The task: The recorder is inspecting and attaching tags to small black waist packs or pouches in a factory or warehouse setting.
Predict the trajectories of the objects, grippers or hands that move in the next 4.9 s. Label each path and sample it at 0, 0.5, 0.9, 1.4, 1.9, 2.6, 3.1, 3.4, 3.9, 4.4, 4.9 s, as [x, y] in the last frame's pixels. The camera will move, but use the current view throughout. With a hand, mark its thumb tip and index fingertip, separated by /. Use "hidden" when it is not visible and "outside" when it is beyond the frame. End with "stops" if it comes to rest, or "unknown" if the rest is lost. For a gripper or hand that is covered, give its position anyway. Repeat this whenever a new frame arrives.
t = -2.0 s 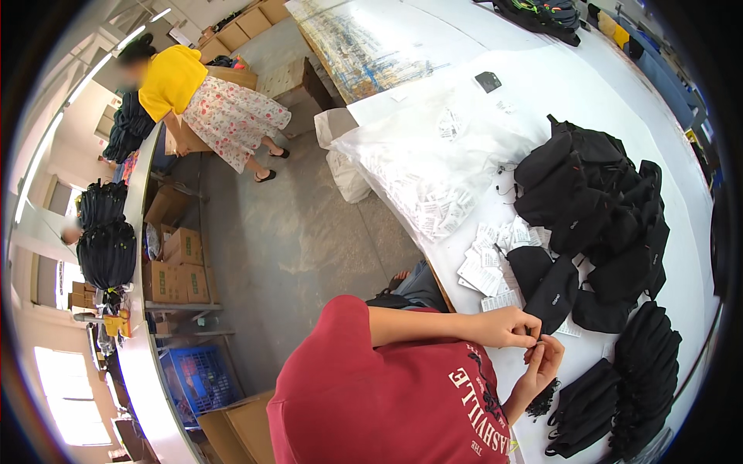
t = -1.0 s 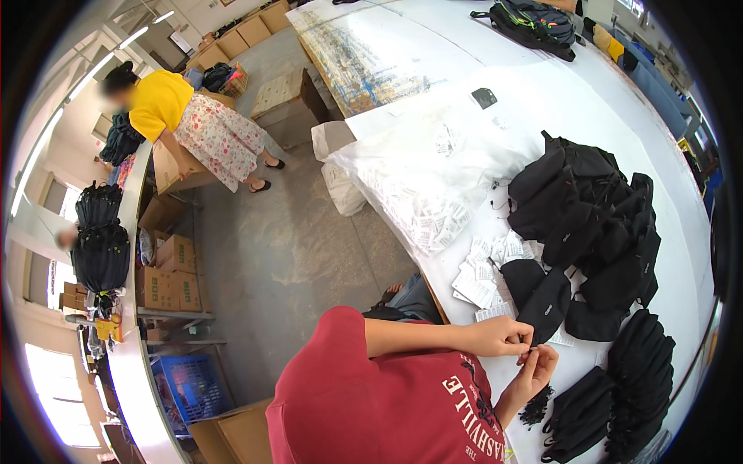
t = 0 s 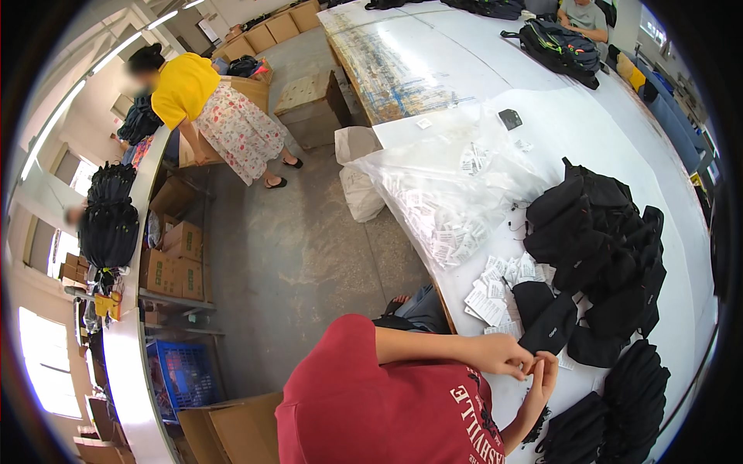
black zippered pouch: [550, 326] [547, 330] [528, 353] [521, 352] [528, 322] [499, 384] [493, 389] [494, 398] [495, 435] [471, 445] [491, 427]
black hang tag: [513, 388] [504, 394] [498, 399] [502, 384] [511, 353] [579, 413] [575, 402] [564, 420] outside hidden hidden
left hand: [520, 380]/[517, 374] [500, 405]/[504, 401] [505, 356]/[516, 351] [504, 350]/[514, 350] [522, 327]/[518, 316] [487, 380]/[489, 367] [483, 386]/[486, 374] [482, 389]/[487, 378] [494, 425]/[507, 420] [477, 434]/[487, 435] [541, 397]/[547, 387]
right hand: [539, 359]/[539, 356] [529, 359]/[538, 354] [531, 378]/[536, 373] [530, 375]/[533, 371] [511, 359]/[508, 358] [580, 415]/[573, 408] [575, 405]/[560, 405] [571, 421]/[564, 413] outside [485, 457]/[475, 455] [479, 448]/[480, 463]

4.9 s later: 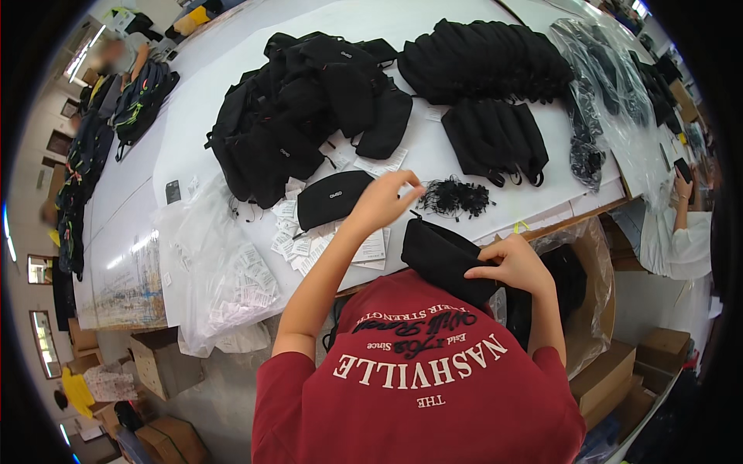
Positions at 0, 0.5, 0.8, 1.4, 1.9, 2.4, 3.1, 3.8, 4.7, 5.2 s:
black zippered pouch: [447, 261] [417, 246] [410, 204] [383, 183] [310, 199] [344, 200] [328, 200] [358, 196] [464, 135] [539, 136]
small white sachet: hidden [338, 165] [337, 169] [367, 170] hidden hidden hidden hidden hidden hidden
left hand: [424, 196]/[416, 187] [344, 174]/[328, 158] [345, 173]/[338, 168] [357, 168]/[357, 161] [306, 217]/[314, 193] [334, 203]/[331, 186] [321, 192]/[326, 184] [315, 212]/[307, 197] [329, 238]/[332, 228] [349, 259]/[329, 243]
right hand: [470, 275]/[495, 268] [435, 259]/[457, 255] [430, 222]/[452, 213] [402, 199]/[422, 187] [351, 224]/[355, 206] [383, 176]/[368, 169] [373, 239]/[373, 227] [390, 205]/[365, 176] [507, 156]/[516, 139] [556, 171]/[559, 143]

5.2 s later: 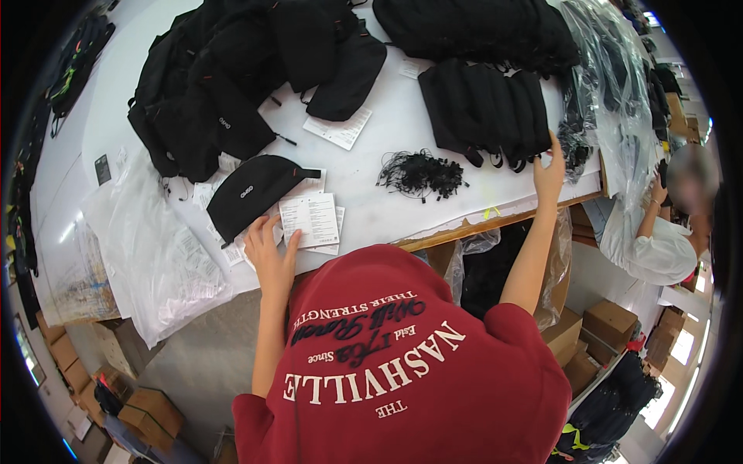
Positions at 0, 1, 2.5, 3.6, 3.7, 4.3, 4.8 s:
black hang tag: hidden hidden [315, 220] [322, 259] [317, 255] [328, 223] [413, 157]
white printed leaflet: [309, 219] [308, 232] [310, 207] [312, 259] [307, 252] [362, 205] [407, 169]
black tag string: hidden [397, 165] [337, 201] [327, 235] [320, 232] [331, 214] [433, 160]
left hand: [299, 235]/[275, 217] [302, 226]/[287, 204] unknown
right hand: [538, 155]/[551, 129] [396, 154]/[400, 137] [337, 213]/[340, 205] [342, 240]/[338, 235] [336, 237]/[333, 233] [340, 231]/[344, 228] [429, 162]/[423, 158]

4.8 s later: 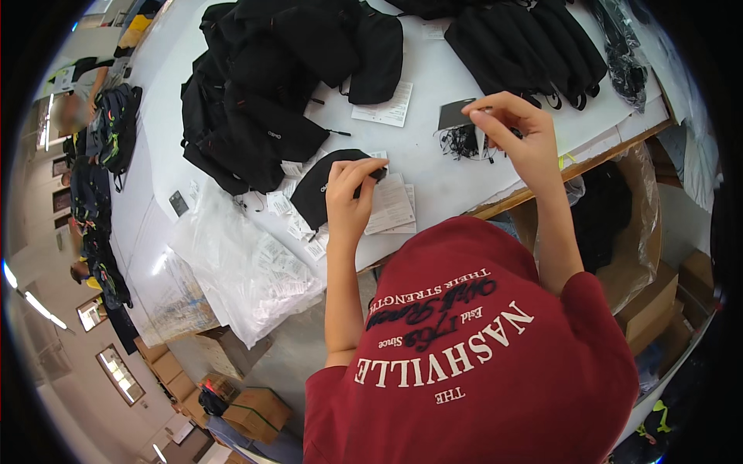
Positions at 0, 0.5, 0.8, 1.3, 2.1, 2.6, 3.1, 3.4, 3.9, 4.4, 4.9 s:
black zippered pouch: [327, 186] [349, 196] [347, 198] [354, 192] stops
black hang tag: [457, 115] [420, 219] [418, 222] [418, 178] [441, 238] [429, 251] [424, 254] [423, 254] [422, 247] [421, 243] [433, 245]
black tag string: [478, 113] [391, 222] [391, 222] [363, 225] [421, 217] [406, 226] [409, 217] [406, 216] [402, 212] [401, 210] [400, 223]
left hand: [371, 177]/[380, 162] [389, 231]/[382, 222] [382, 229]/[380, 225] [337, 238]/[337, 238] [420, 222]/[418, 220] [403, 228]/[399, 225] [405, 225]/[402, 222] [401, 226]/[399, 223] [399, 224]/[394, 222] [401, 221]/[396, 219] [398, 224]/[398, 215]
right hand: [474, 116]/[468, 114] [402, 224]/[402, 218] [403, 226]/[403, 220] [426, 188]/[419, 183] [418, 201]/[412, 198] [428, 170]/[421, 164] [414, 209]/[416, 214] [412, 211]/[418, 214] [410, 215]/[419, 216] [408, 213]/[419, 213] [404, 218]/[414, 224]

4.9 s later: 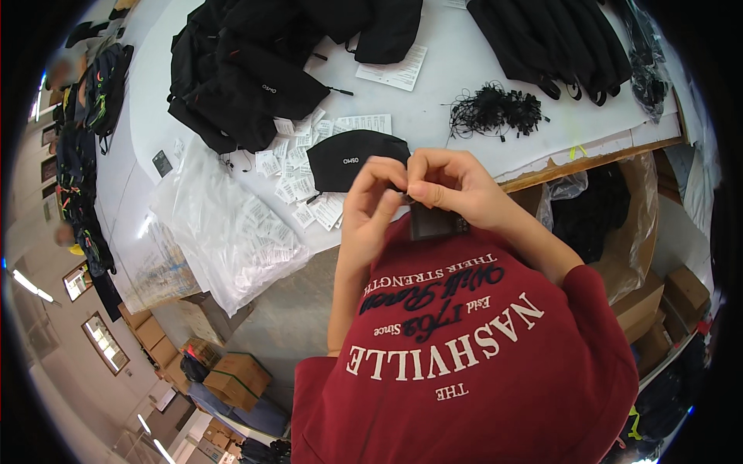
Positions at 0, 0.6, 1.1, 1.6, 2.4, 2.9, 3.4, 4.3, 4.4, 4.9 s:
black zippered pouch: [355, 159] [356, 142] [347, 126] [354, 157] [356, 173] [403, 212] [401, 210] [400, 198] [399, 195] [386, 184]
black hang tag: [438, 222] [429, 193] [423, 174] [449, 156] [498, 123] [521, 80] [470, 65] hidden hidden hidden
small white sachet: hidden hidden hidden hidden hidden hidden hidden [302, 177] [299, 171] [351, 162]
left hand: [401, 196]/[400, 185] [356, 174]/[349, 148] [358, 160]/[356, 145] [360, 180]/[365, 165] [341, 189]/[329, 184] [387, 226]/[376, 222] [391, 230]/[377, 225] [317, 171]/[294, 165] [312, 167]/[295, 162] [353, 167]/[350, 156]
right hand: [411, 189]/[420, 197] [390, 165]/[383, 150] [385, 134]/[389, 127] [398, 158]/[397, 149] [494, 155]/[475, 101] [526, 74]/[513, 83] [469, 53]/[460, 59] [436, 204]/[440, 188] [435, 203]/[440, 188] [426, 194]/[433, 181]

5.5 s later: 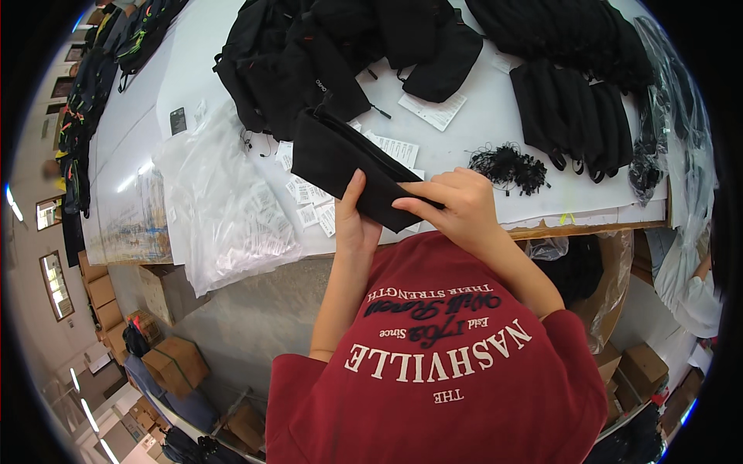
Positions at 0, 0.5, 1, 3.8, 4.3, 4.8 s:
black zippered pouch: [354, 171] [417, 182] [419, 182] [635, 126] [614, 122] [614, 122]
left hand: [356, 176]/[359, 158] [413, 194]/[403, 159] [404, 180]/[412, 163] [418, 210]/[424, 198] outside/[430, 461] [437, 460]/outside
right hand: [404, 199]/[411, 189] [433, 151]/[419, 139] [439, 169]/[445, 160] [605, 161]/[615, 147] [470, 158]/[474, 154] [539, 134]/[539, 125]

